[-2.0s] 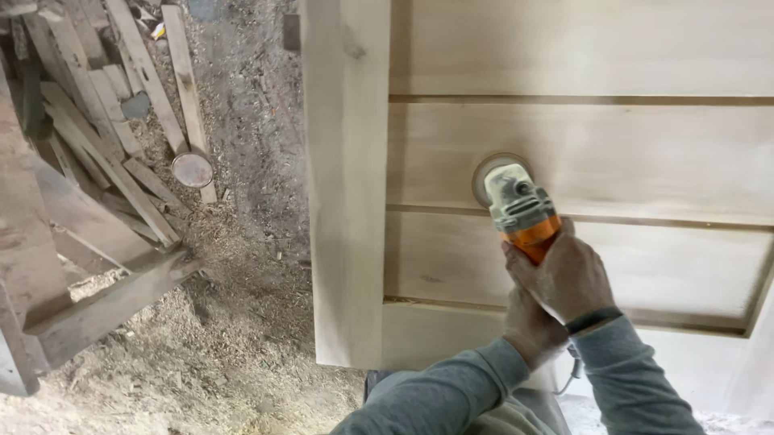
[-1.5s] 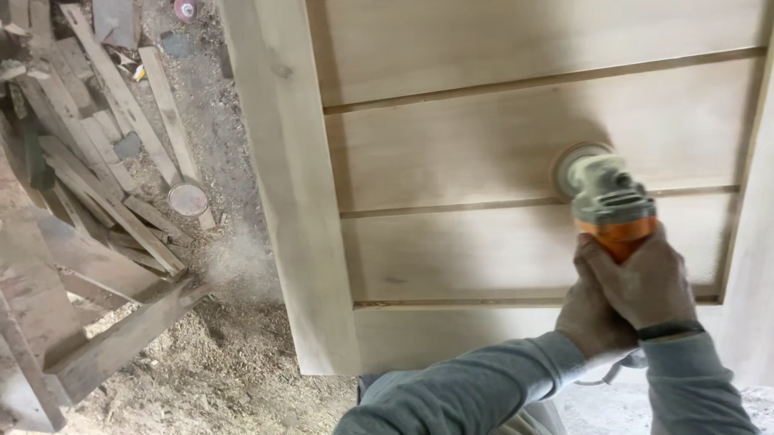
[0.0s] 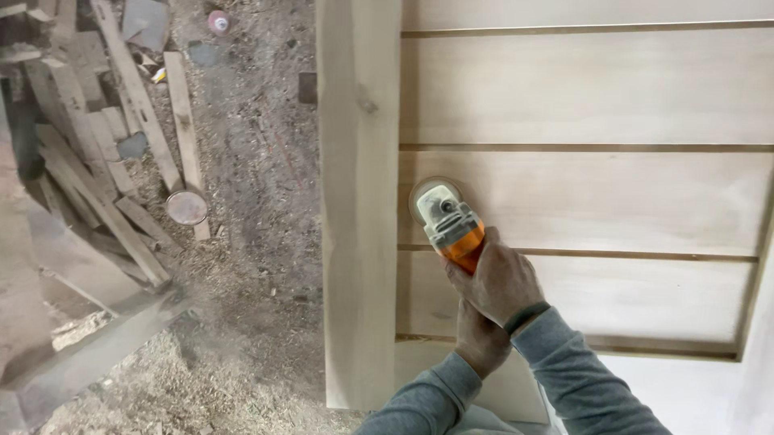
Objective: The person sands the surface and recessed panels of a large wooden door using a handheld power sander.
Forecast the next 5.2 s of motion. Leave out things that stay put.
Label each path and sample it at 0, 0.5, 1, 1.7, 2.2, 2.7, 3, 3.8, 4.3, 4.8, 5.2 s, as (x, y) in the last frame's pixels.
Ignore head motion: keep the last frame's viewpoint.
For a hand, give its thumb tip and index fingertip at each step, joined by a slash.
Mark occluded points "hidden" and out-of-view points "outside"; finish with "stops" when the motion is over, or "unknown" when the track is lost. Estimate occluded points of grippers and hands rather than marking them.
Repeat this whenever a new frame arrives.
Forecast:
orange and gray power sander: (450, 225) (584, 237) (716, 224) (557, 185) (455, 175) (500, 202) (584, 203) (747, 203) (740, 205) (623, 193) (736, 195)
left hand: (525, 307)/(506, 280) (661, 343)/(633, 299) (722, 346)/(657, 251) (601, 300)/(529, 225) (514, 274)/(491, 238) (579, 293)/(558, 259) (658, 307)/(627, 271) (760, 327)/(707, 272) (742, 327)/(687, 252) (661, 311)/(640, 267) (732, 322)/(705, 260)
right hand: (447, 263)/(482, 245) (569, 276)/(612, 259) (680, 244)/(704, 247) (531, 216)/(564, 207) (445, 215)/(482, 201) (493, 240)/(529, 222) (571, 241)/(608, 229) (715, 230)/(747, 233) (695, 230)/(728, 239) (607, 229)/(635, 224) (701, 221)/(732, 227)

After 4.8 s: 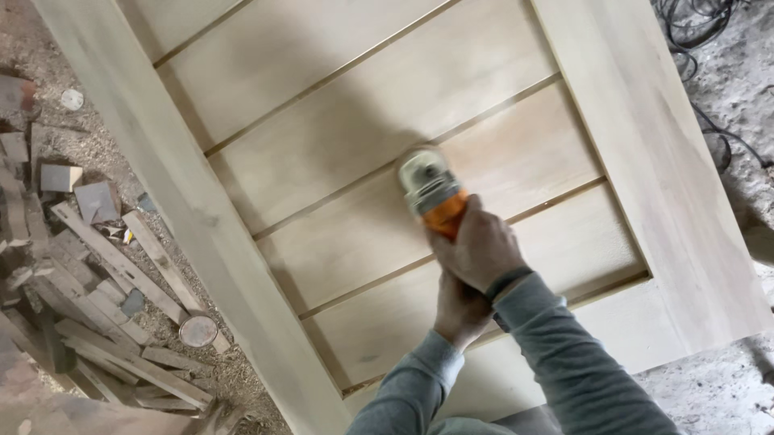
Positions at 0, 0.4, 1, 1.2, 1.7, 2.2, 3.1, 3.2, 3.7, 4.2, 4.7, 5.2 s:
orange and gray power sander: (433, 192) (530, 143) (575, 175) (536, 180) (415, 252) (549, 234) (464, 254) (442, 262) (357, 303) (333, 336) (395, 332) (480, 290)
left hand: (515, 282)/(489, 245) (587, 260)/(547, 207) (616, 290)/(558, 237) (592, 291)/(541, 239) (496, 320)/(479, 291) (652, 329)/(628, 303) (547, 354)/(512, 305) (521, 361)/(488, 310) (436, 389)/(388, 339) (404, 419)/(372, 370) (472, 416)/(454, 378) (565, 385)/(540, 352)
right hand: (431, 233)/(464, 210) (508, 183)/(550, 169) (549, 212)/(588, 199) (516, 219)/(555, 203) (426, 295)/(452, 265) (548, 280)/(583, 258) (451, 302)/(488, 278) (428, 312)/(466, 289) (345, 354)/(381, 323) (333, 381)/(365, 351) (392, 376)/(423, 346) (477, 338)/(506, 304)

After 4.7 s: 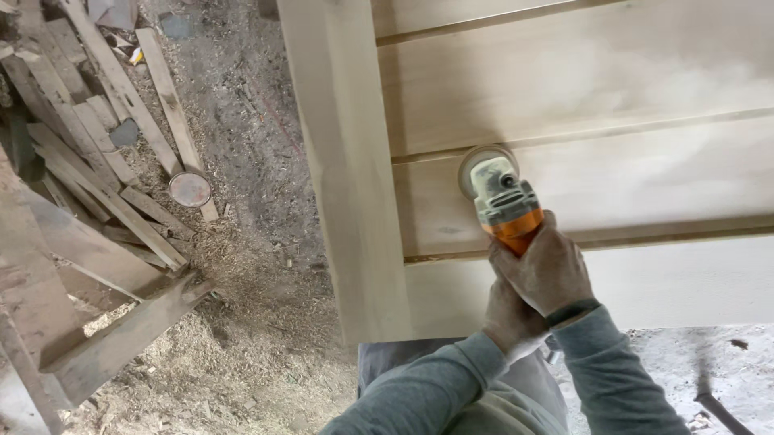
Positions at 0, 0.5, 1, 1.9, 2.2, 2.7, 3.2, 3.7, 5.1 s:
orange and gray power sander: (505, 202) (611, 189) (720, 187) (453, 226) (543, 231) (468, 204) (529, 216) (630, 204) (466, 246)
left hand: (575, 305)/(557, 267) (681, 304)/(649, 271) (732, 315)/(666, 228) (525, 318)/(501, 282) (598, 337)/(571, 295) (529, 312)/(512, 275) (603, 319)/(586, 287) (648, 324)/(580, 243) (531, 348)/(515, 314)
right hand: (492, 244)/(533, 226) (596, 235)/(633, 212) (675, 215)/(706, 211) (448, 270)/(484, 249) (524, 275)/(555, 258) (457, 247)/(493, 231) (518, 260)/(555, 241) (593, 232)/(628, 227) (449, 289)/(486, 268)

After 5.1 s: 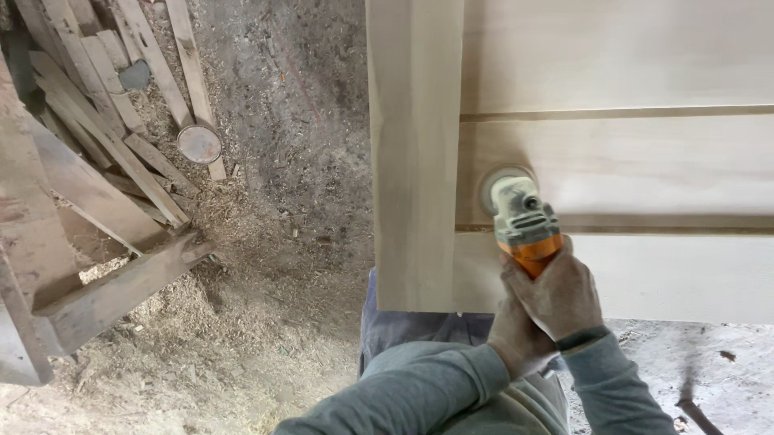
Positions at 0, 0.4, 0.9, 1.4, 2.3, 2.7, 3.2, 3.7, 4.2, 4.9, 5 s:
orange and gray power sander: (524, 222) (616, 205) (510, 185) (584, 199) (518, 223) (521, 228) (591, 232) (686, 236) outside (637, 234) (608, 236)
left hand: (586, 332)/(568, 297) (632, 325)/(587, 250) (591, 279)/(567, 245) (668, 308)/(644, 273) (609, 306)/(572, 266) (620, 298)/(594, 274) (714, 317)/(682, 286) outside/(760, 315) outside (688, 353)/(656, 299) (665, 350)/(639, 301)
right hand: (504, 264)/(542, 248) (583, 235)/(608, 229) (503, 225)/(543, 208) (574, 246)/(606, 227) (517, 267)/(550, 239) (529, 270)/(560, 239) (599, 280)/(630, 248) (687, 280)/(725, 262) outside (615, 271)/(653, 258) (590, 273)/(627, 258)

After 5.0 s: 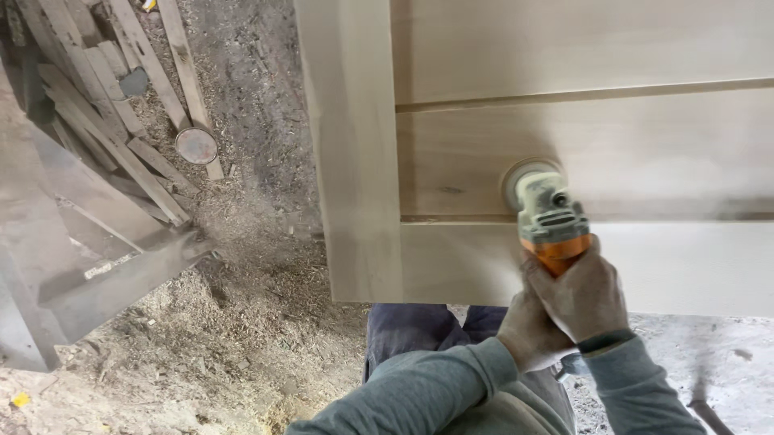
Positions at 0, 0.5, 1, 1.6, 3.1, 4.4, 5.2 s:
orange and gray power sander: (551, 221) (447, 216) (592, 221) (761, 204) (769, 214) (614, 217) (611, 198)
left hand: (604, 337)/(584, 287) (533, 302)/(516, 272) (698, 324)/(675, 293) outside/(769, 276) (714, 344)/(719, 254) (639, 358)/(608, 277) (661, 317)/(652, 285)
right hand: (529, 259)/(570, 244) (449, 261)/(484, 232) (586, 269)/(626, 241) (732, 242)/outside (743, 241)/(748, 258) (585, 257)/(619, 256) (606, 246)/(640, 225)

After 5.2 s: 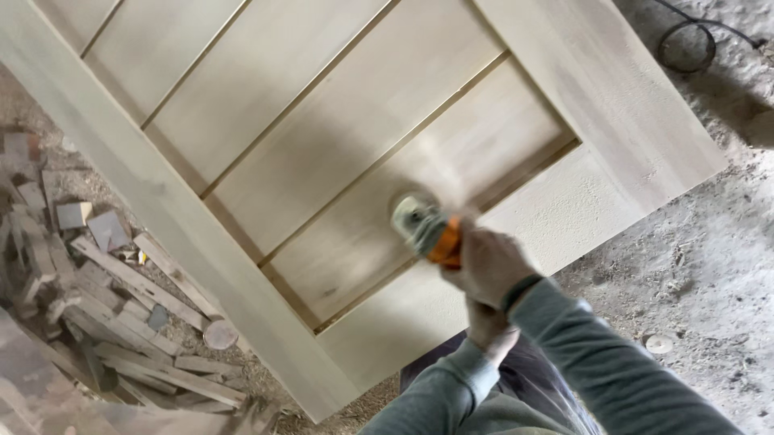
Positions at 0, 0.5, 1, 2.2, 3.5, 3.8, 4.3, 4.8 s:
orange and gray power sander: (426, 230) (544, 154) (504, 178) (484, 171) (415, 202) (366, 233) (516, 133) (500, 113)
left hand: (522, 293)/(512, 266) (607, 264)/(555, 194) (574, 286)/(528, 225) (581, 253)/(564, 229) (484, 279)/(469, 238) (469, 276)/(451, 250) (590, 229)/(533, 179) (562, 219)/(504, 170)
right hand: (444, 266)/(462, 233) (525, 194)/(568, 183) (495, 214)/(530, 201) (490, 216)/(519, 185) (418, 243)/(450, 215) (387, 269)/(404, 229) (502, 178)/(541, 155) (482, 159)/(520, 136)

